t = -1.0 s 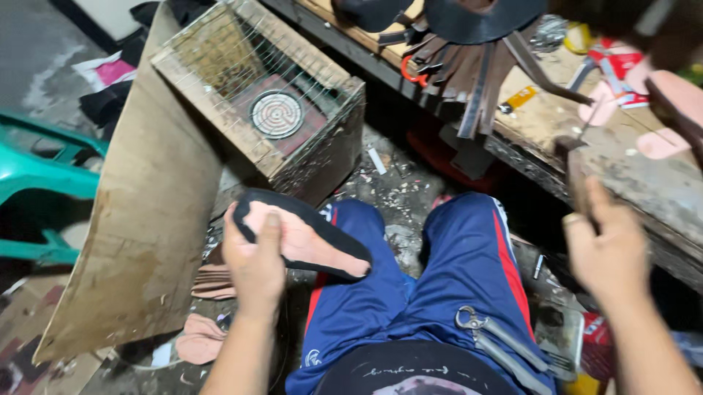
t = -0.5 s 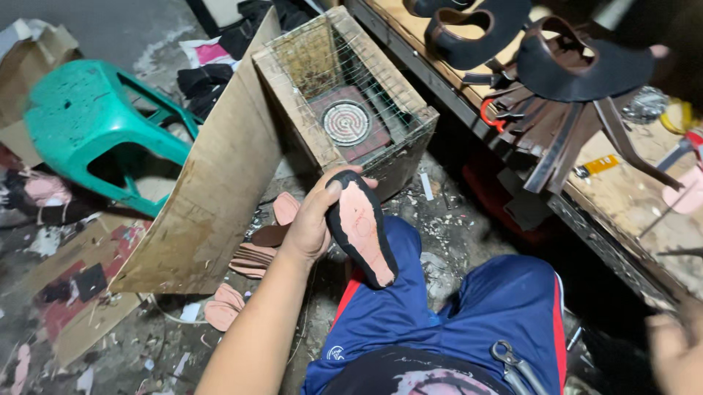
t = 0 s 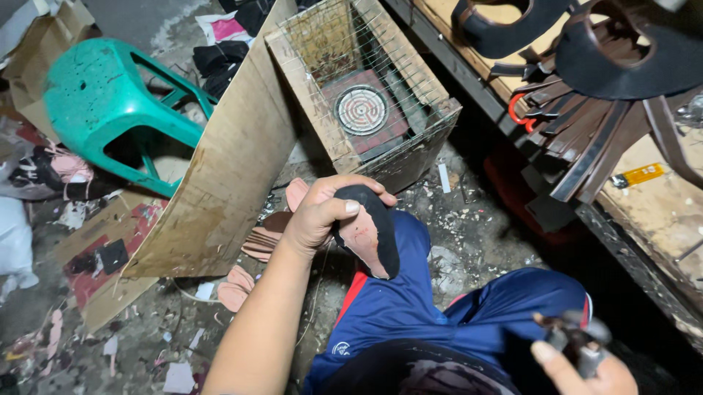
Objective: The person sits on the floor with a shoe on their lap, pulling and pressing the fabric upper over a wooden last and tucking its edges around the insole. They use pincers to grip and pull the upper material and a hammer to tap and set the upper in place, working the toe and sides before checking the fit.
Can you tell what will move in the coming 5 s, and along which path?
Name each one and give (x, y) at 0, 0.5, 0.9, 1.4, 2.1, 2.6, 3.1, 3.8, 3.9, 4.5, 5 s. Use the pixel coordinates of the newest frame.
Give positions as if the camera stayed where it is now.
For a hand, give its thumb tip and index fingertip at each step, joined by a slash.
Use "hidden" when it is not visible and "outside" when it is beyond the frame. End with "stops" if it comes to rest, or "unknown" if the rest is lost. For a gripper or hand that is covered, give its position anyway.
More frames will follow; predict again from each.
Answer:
black shoe on wooden last: (366, 232) (383, 234) (411, 251) (396, 242) (404, 275) (424, 282) (441, 287) (383, 276) (382, 277) (385, 277) (396, 285)
grey-handled pincers: (573, 340) (403, 285) (430, 306) (420, 281) (672, 207) (673, 220) stops
black strap with brown edging: (670, 140) (670, 140) (670, 140) (670, 140) (670, 140) (670, 140) (670, 140) (670, 140) (670, 140) outside (631, 234)
left hand: (351, 206)/(377, 191) (360, 193)/(394, 199) (406, 230)/(430, 232) (409, 221)/(421, 222) (393, 235)/(412, 206) (440, 247)/(444, 219) (474, 256)/(467, 230) (390, 216)/(388, 200) (390, 216)/(389, 202) (395, 220)/(387, 202) (432, 228)/(430, 229)
right hand: (544, 348)/(552, 322) (410, 292)/(385, 280) (433, 312)/(413, 320) (401, 295)/(394, 295) (652, 217)/(700, 211) (557, 253)/(545, 231) (495, 267)/(491, 243) (425, 308)/(426, 263) (466, 259)/(472, 229) outside (608, 249)/(612, 235)

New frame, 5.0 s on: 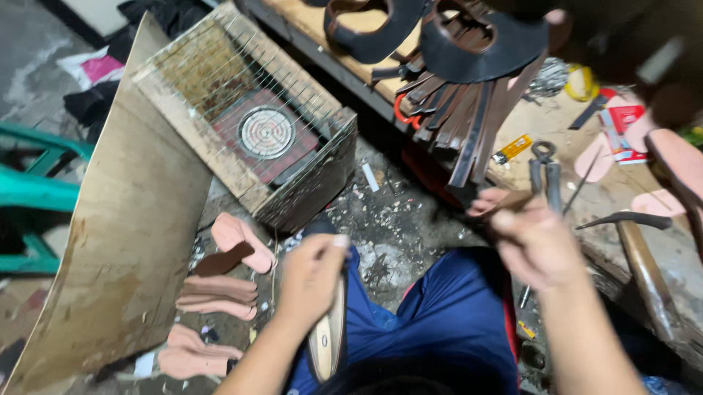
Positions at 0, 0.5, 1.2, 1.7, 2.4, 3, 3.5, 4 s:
black shoe on wooden last: (326, 307) (321, 298) (321, 298) (321, 298) (321, 298) (321, 298) (350, 288) (371, 302)
black strap with brown edging: (509, 204) (376, 276) (302, 258) (311, 284) (317, 283) (317, 280) (342, 315) (362, 332)
left hand: (343, 242)/(345, 242) (368, 253)/(376, 247) (261, 250)/(261, 254) (277, 251)/(284, 262) (290, 302)/(296, 304) (294, 297)/(302, 298) (309, 301)/(317, 299) (326, 306)/(391, 314)
right hand: (497, 221)/(497, 208) (390, 249)/(377, 234) (382, 260)/(372, 246) (331, 287)/(346, 297) (356, 288)/(355, 300) (355, 292)/(351, 307) (390, 307)/(376, 298) (399, 317)/(386, 304)

